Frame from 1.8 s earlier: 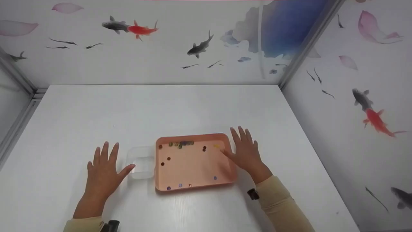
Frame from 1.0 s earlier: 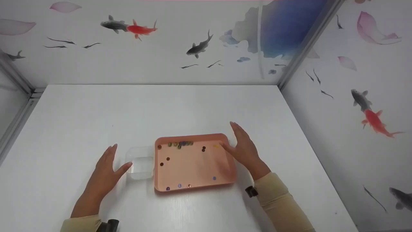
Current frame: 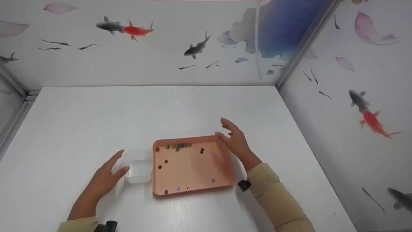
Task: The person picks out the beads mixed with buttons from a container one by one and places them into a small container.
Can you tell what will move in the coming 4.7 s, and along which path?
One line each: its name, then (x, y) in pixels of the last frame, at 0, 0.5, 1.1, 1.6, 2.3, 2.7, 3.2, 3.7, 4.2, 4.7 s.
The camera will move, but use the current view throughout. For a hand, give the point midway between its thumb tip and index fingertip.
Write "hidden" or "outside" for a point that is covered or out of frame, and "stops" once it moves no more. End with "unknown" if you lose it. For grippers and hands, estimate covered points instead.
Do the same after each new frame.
right hand: (221, 127) (215, 128) (209, 129) (204, 129) (200, 132) (198, 135) (195, 139) (193, 143) stops

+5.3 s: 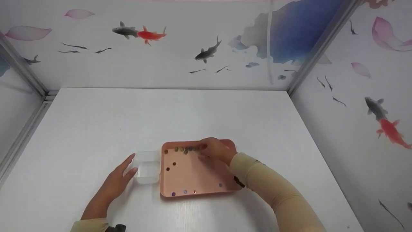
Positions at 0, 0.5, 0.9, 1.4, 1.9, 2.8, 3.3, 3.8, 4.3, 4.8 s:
right hand: (201, 150) (202, 150) (202, 151) (201, 152) (200, 152) (200, 146) (198, 142) (198, 143) (200, 144) (201, 139)

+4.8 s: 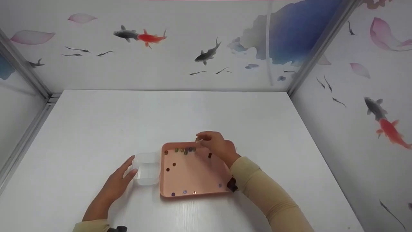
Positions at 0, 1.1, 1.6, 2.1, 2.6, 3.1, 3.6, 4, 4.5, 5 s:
clear greenish glass bead: (198, 142) (189, 140) (182, 141) (175, 142) (169, 145) (164, 146) (159, 149) (155, 152) (151, 155) (148, 159)
right hand: (201, 140) (193, 136) (186, 138) (180, 139) (172, 142) (168, 145) (163, 147) (159, 150) (155, 153) (153, 157)

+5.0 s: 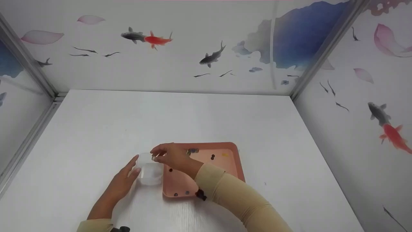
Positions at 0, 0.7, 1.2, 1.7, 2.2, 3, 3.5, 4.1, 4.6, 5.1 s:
clear greenish glass bead: (153, 159) (150, 163) (151, 164) (159, 172) stops
right hand: (156, 157) (154, 162) (155, 163) (154, 160) (153, 155) (160, 151) (166, 150) (173, 147) (180, 145) (187, 142)

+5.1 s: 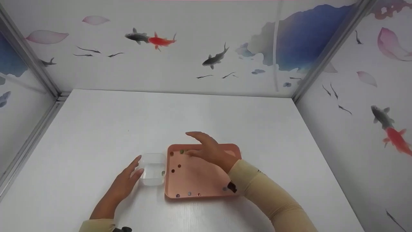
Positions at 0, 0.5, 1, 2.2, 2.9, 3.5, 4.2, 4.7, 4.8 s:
right hand: (190, 143) (194, 143) (196, 143) (201, 146) (203, 148) (204, 148) (203, 152) stops

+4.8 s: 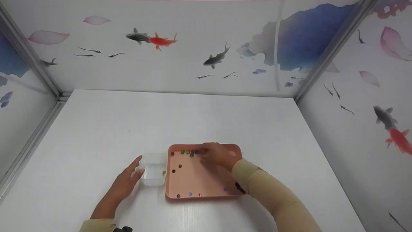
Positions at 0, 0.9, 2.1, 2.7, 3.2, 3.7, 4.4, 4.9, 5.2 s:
right hand: (203, 153) (201, 153) (202, 152) (203, 151) (202, 149) (202, 149) (200, 144) stops

